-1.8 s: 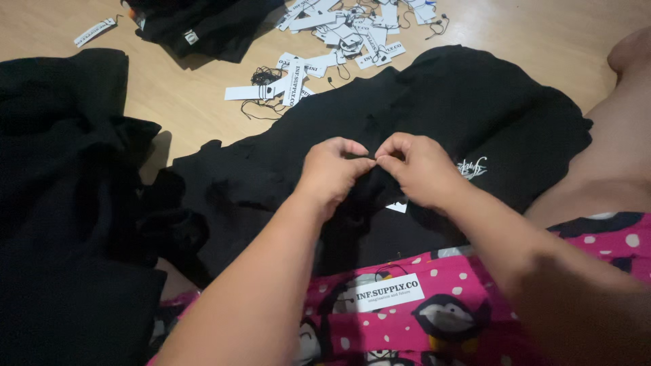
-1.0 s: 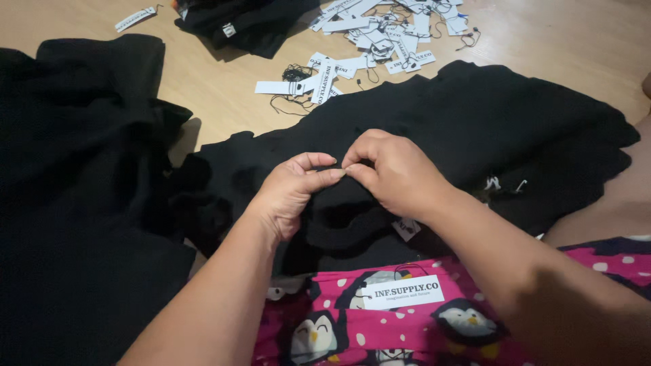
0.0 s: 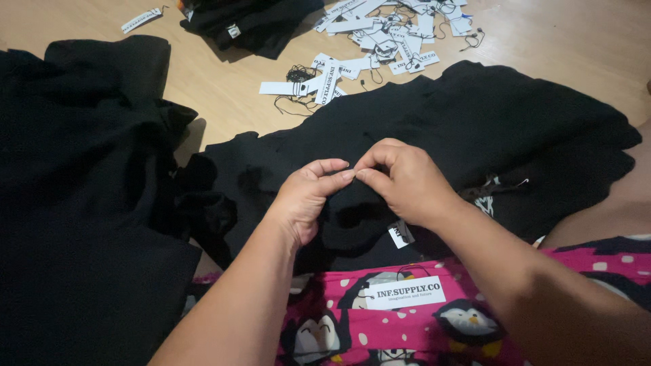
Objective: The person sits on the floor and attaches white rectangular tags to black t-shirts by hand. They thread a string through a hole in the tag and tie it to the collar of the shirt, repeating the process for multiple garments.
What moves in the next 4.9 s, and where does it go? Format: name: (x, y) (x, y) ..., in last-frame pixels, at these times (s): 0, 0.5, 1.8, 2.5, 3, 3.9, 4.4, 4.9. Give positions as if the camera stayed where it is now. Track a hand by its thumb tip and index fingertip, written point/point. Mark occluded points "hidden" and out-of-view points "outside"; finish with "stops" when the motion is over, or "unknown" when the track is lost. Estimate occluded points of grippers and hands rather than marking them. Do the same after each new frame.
left hand: (349, 174)/(341, 164) (359, 183)/(356, 176) (359, 188)/(354, 165) (371, 177)/(367, 170) (368, 174)/(367, 176) (371, 173)/(368, 173) stops
right hand: (362, 172)/(358, 174) (360, 179)/(350, 158) (364, 181)/(366, 182) (373, 175)/(368, 172) (380, 175)/(372, 174) (378, 174)/(374, 173) (381, 169)/(375, 166) (376, 165)/(373, 158)

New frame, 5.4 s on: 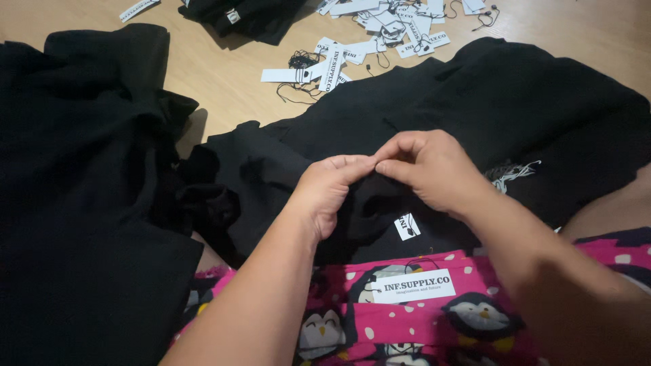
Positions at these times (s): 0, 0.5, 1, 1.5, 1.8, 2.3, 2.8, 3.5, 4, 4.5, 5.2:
white hang tag with black string: (407, 226) (406, 226) (406, 226) (406, 225) (407, 225) (406, 226) (406, 226) (409, 224) (408, 212) (439, 257) (400, 227)
left hand: (376, 163)/(372, 162) (386, 160)/(379, 159) (389, 158)/(383, 157) (380, 149)/(381, 159) (374, 148)/(381, 160) (378, 152)/(383, 163) (374, 153)/(392, 165) (359, 135)/(369, 145) (303, 143)/(315, 144) (329, 147)/(337, 153) (384, 197)/(388, 188)
right hand: (380, 166)/(372, 161) (392, 154)/(387, 157) (391, 156)/(388, 154) (390, 156)/(387, 153) (392, 157)/(388, 149) (395, 154)/(390, 159) (396, 154)/(393, 154) (412, 152)/(405, 156) (402, 188)/(402, 179) (405, 208)/(394, 198) (411, 208)/(396, 193)

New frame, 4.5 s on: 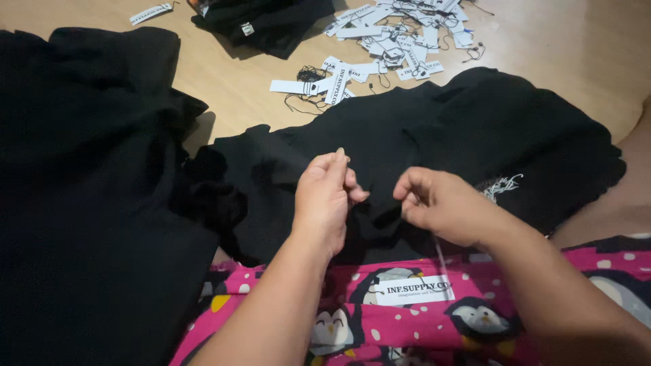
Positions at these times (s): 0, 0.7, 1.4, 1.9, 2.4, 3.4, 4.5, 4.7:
white hang tag with black string: (440, 259) (405, 229) (411, 241) (408, 215) stops
left hand: (340, 152)/(347, 159) (391, 200)/(395, 192) (411, 210)/(413, 207) (401, 195)/(405, 188) (403, 178)/(405, 176) (403, 187)/(402, 188) (395, 183)/(399, 191) (395, 185)/(401, 193)
right hand: (408, 213)/(397, 204) (416, 211)/(402, 197) (410, 206)/(402, 198) (420, 194)/(412, 193) (414, 187)/(406, 179) (413, 190)/(403, 184) (406, 183)/(415, 165) (406, 184)/(414, 166)

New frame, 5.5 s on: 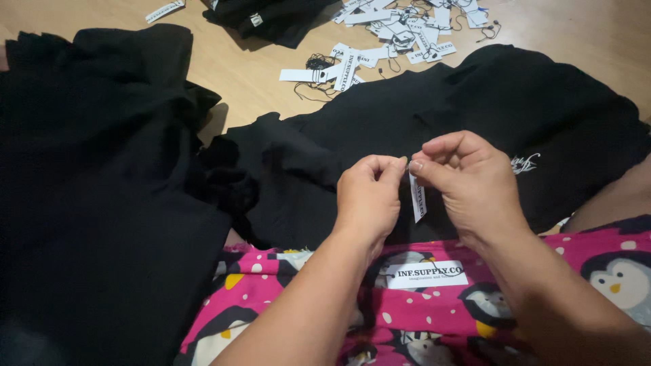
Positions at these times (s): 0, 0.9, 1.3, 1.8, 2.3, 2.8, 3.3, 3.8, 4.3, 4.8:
white hang tag with black string: (418, 193) (421, 192) (421, 191) (422, 195) (415, 167) (423, 191) (421, 164) (421, 161) (419, 157) (417, 154)
left hand: (399, 163)/(407, 171) (389, 167)/(394, 179) (376, 168)/(386, 172) (373, 167)/(384, 174) (404, 158)/(406, 167) (419, 158)/(423, 164) (415, 159)/(415, 170) (417, 158)/(420, 165) (414, 155)/(418, 162) (418, 160)/(420, 170)
right hand: (414, 161)/(424, 148) (447, 160)/(445, 155) (429, 172)/(437, 153) (422, 167)/(417, 165) (429, 158)/(418, 152) (427, 166)/(419, 164) (432, 160)/(419, 156) (427, 160)/(422, 157) (422, 156)/(424, 150) (426, 163)/(424, 158)

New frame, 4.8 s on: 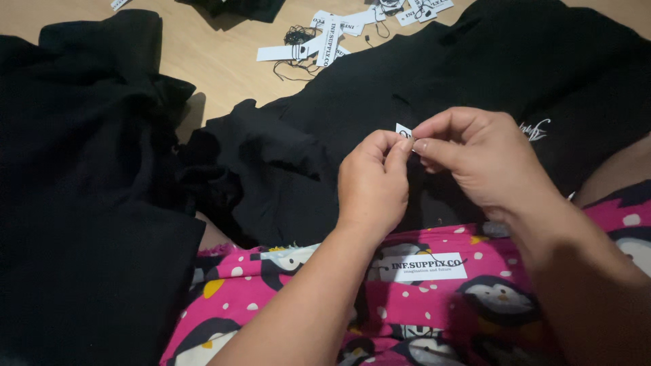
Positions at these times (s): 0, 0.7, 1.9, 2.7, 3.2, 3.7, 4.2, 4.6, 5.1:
left hand: (406, 142)/(410, 152) (405, 139)/(409, 148) (413, 139)/(410, 143) (407, 139)/(415, 147) (406, 143)/(407, 149) (404, 141)/(412, 148) (411, 132)/(410, 134) (415, 144)/(409, 141) (410, 134)/(412, 142)
right hand: (416, 144)/(413, 138) (412, 143)/(414, 136) (416, 147)/(424, 135) (413, 140)/(413, 142) (417, 142)/(417, 151) (422, 142)/(415, 141) (418, 133)/(408, 136) (416, 143)/(410, 145) (426, 135)/(416, 137)

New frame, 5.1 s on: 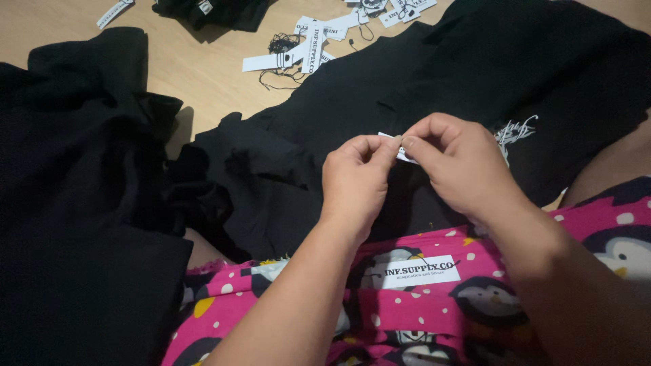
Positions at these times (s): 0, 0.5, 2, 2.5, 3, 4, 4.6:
left hand: (395, 139)/(398, 147) (388, 136)/(395, 143) (393, 134)/(397, 135) (393, 133)/(397, 142) (388, 136)/(398, 142) (377, 128)/(383, 138) (372, 132)/(375, 136)

